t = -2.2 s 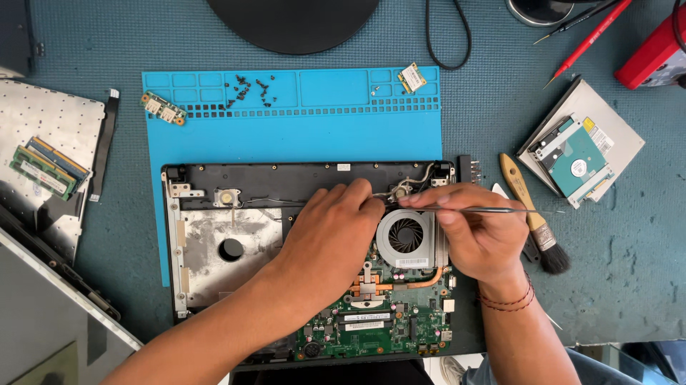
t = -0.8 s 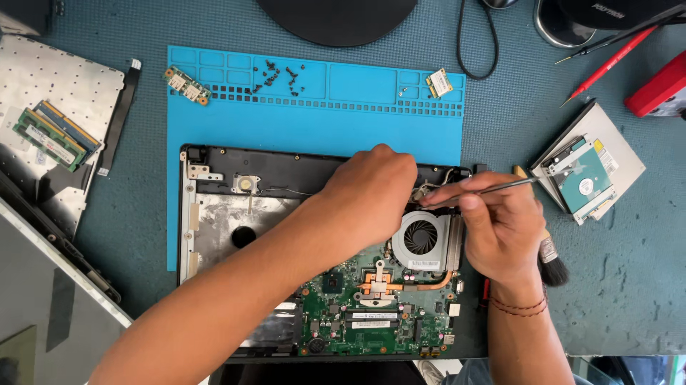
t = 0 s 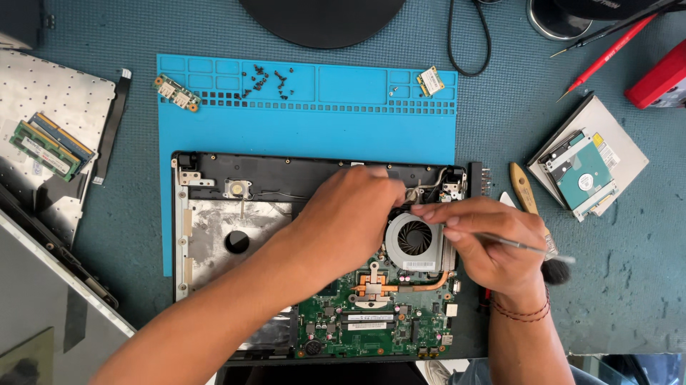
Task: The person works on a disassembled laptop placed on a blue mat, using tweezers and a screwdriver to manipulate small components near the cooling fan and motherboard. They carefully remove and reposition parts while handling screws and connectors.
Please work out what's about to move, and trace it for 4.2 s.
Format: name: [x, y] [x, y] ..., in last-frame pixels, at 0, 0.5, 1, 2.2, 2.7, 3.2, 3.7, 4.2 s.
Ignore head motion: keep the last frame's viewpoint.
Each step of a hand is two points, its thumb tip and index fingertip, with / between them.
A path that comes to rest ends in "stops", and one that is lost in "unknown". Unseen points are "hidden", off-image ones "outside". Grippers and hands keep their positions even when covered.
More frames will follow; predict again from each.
metal spudger pry tool: [495, 238] [493, 234] [486, 245] [498, 191] [496, 198] [487, 220] [491, 225] [482, 230]
gray display cable with black connector: [418, 188] [419, 189] [419, 190] [400, 200] stops
left hand: [376, 211]/[386, 219] [371, 229]/[384, 211] [369, 237]/[388, 216] [375, 226]/[375, 239] [352, 230]/[364, 231] [372, 236]/[372, 247] [381, 242]/[380, 230] [379, 243]/[378, 229]
right hand: [444, 228]/[446, 227] [442, 223]/[446, 224] [435, 224]/[440, 226] [464, 196]/[468, 183] [469, 204]/[472, 188] [445, 222]/[446, 206] [452, 227]/[457, 214] [442, 228]/[453, 221]

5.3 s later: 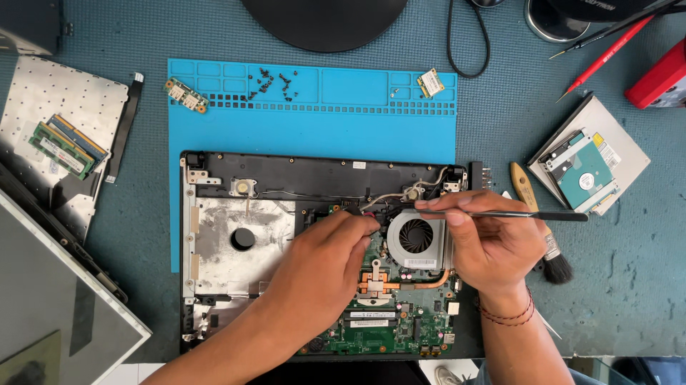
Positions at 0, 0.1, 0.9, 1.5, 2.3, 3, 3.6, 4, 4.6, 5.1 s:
metal spudger pry tool: [488, 214] [489, 215] [488, 230] [518, 223] [441, 303] [427, 307] [460, 309] [470, 317] [459, 310] [435, 307]
thin black antenna wire: [383, 225] [384, 230] [385, 235] [387, 247] [391, 278] [405, 285] [417, 290] [420, 286] hidden hidden
left hand: [365, 241]/[376, 228] [365, 247]/[378, 237] [378, 268]/[384, 273] [401, 328]/[397, 317] [360, 269]/[366, 276] [399, 263]/[383, 267] [406, 292]/[398, 288] [395, 279]/[382, 276] [384, 270]/[378, 278] [394, 277]/[387, 282]
right hand: [456, 211]/[464, 208] [456, 211]/[466, 208] [452, 227]/[462, 223] [469, 227]/[478, 220] [419, 311]/[429, 297] [413, 302]/[417, 300] [444, 317]/[451, 330] [458, 308]/[460, 317] [450, 305]/[449, 310] [418, 306]/[422, 307]

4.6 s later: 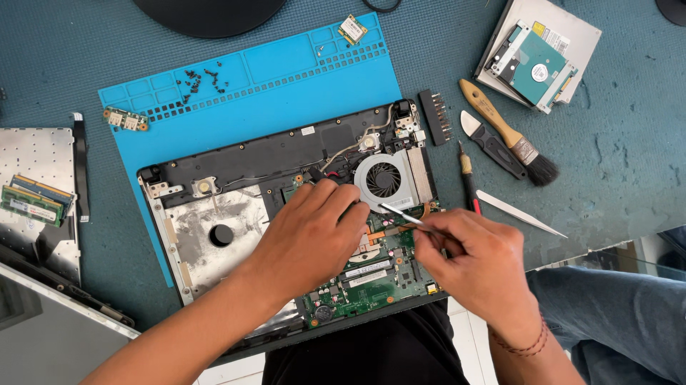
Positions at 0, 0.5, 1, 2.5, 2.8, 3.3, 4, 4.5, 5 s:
metal spudger pry tool: [434, 230] [413, 237] [423, 237] [455, 209] [465, 220] [467, 210] [463, 209] [453, 204] [452, 204]
left hand: [354, 217]/[348, 225] [366, 221]/[361, 228] [358, 215]/[351, 234] [432, 225]/[441, 207] [412, 214]/[410, 217] [396, 213]/[395, 216] [404, 197]/[389, 211] [412, 197]/[400, 198] [424, 194]/[419, 194]
right hand: [425, 228]/[425, 233] [396, 241]/[401, 241] [415, 243]/[414, 239] [428, 220]/[443, 206] [442, 234]/[454, 215] [452, 222]/[457, 206] [450, 216]/[451, 207] [420, 212]/[425, 220] [427, 209]/[431, 208]

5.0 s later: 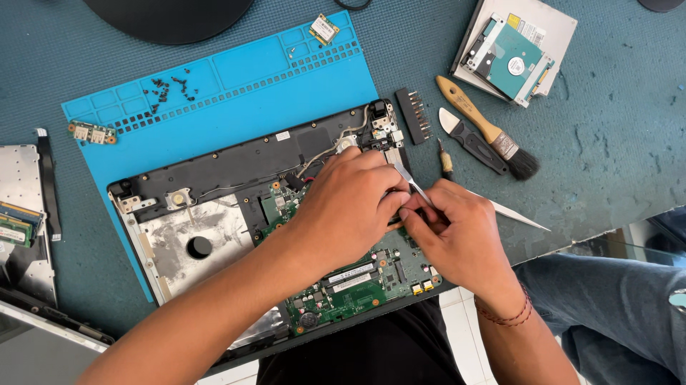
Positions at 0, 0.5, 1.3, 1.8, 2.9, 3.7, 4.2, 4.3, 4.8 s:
metal spudger pry tool: [432, 205] [446, 205] [436, 236] [442, 238] [449, 238] [451, 232] [464, 227] [462, 227] [437, 228]
thin black antenna wire: [399, 216] [409, 214] [401, 212] [409, 212] hidden hidden [417, 219] [417, 219] [384, 221]
left hand: [401, 197]/[397, 196] [398, 196]/[390, 205] [398, 199]/[381, 204] [380, 205]/[388, 208] [406, 216]/[388, 215] [398, 216]/[401, 225] [391, 228]/[392, 222] [393, 231]/[392, 225] [356, 236]/[350, 227]
right hand: [407, 211]/[411, 210] [420, 213]/[420, 206] [415, 235]/[419, 233] [426, 246]/[426, 251] [443, 262]/[443, 260] [430, 251]/[437, 249] [446, 250]/[455, 248] [441, 250]/[450, 245] [421, 236]/[433, 243]

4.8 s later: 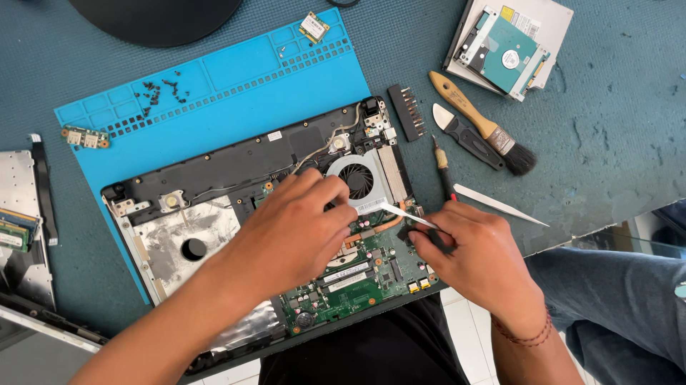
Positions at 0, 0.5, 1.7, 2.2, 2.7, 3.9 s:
metal spudger pry tool: [431, 226] [438, 223] [476, 218] [468, 227] [461, 246] [439, 186]
thin black antenna wire: [375, 219] [382, 215] [400, 226] [397, 226] [397, 226] [405, 228]
left hand: [348, 235]/[343, 226] [339, 214]/[332, 234] [371, 214]/[366, 225] [349, 232]/[353, 220] [346, 219]/[330, 230] [367, 213]/[359, 220]
right hand: [414, 234]/[427, 241] [434, 242]/[451, 251] [447, 208]/[449, 223] [436, 212]/[441, 224] [430, 227]/[439, 234] [433, 187]/[441, 189]

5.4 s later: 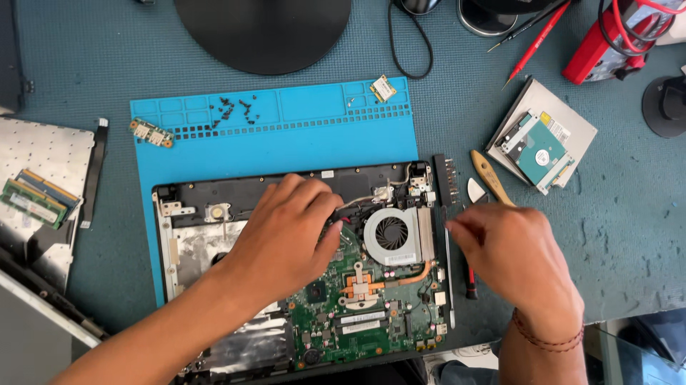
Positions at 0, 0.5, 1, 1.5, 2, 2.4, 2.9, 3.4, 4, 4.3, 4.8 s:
metal spudger pry tool: [448, 262] [461, 267] [526, 153] [498, 172] [488, 187] [488, 188] [493, 189] [484, 189] [488, 190] [486, 190] [478, 185]
gray display cable with black connector: [367, 199] [385, 183] [398, 180] [403, 178] [407, 166] [406, 168] [397, 176] [409, 165] [406, 171] [404, 171] [401, 180]
left hand: [340, 226]/[338, 210] [367, 213]/[372, 192] [382, 183]/[393, 172] [359, 188]/[390, 180] [401, 184]/[394, 188] [392, 182]/[390, 199] [406, 200]/[401, 190] [384, 190]/[406, 183] [373, 197]/[385, 197] [373, 195]/[383, 196] [360, 195]/[389, 197]
right hand: [453, 225]/[472, 242] [458, 241]/[483, 257] [523, 153]/[528, 150] [495, 170]/[500, 171] [486, 183]/[488, 183] [489, 187]/[491, 187] [490, 191]/[486, 186] [482, 191]/[473, 185] [485, 189]/[476, 189] [483, 193]/[483, 187] [474, 186]/[470, 184]

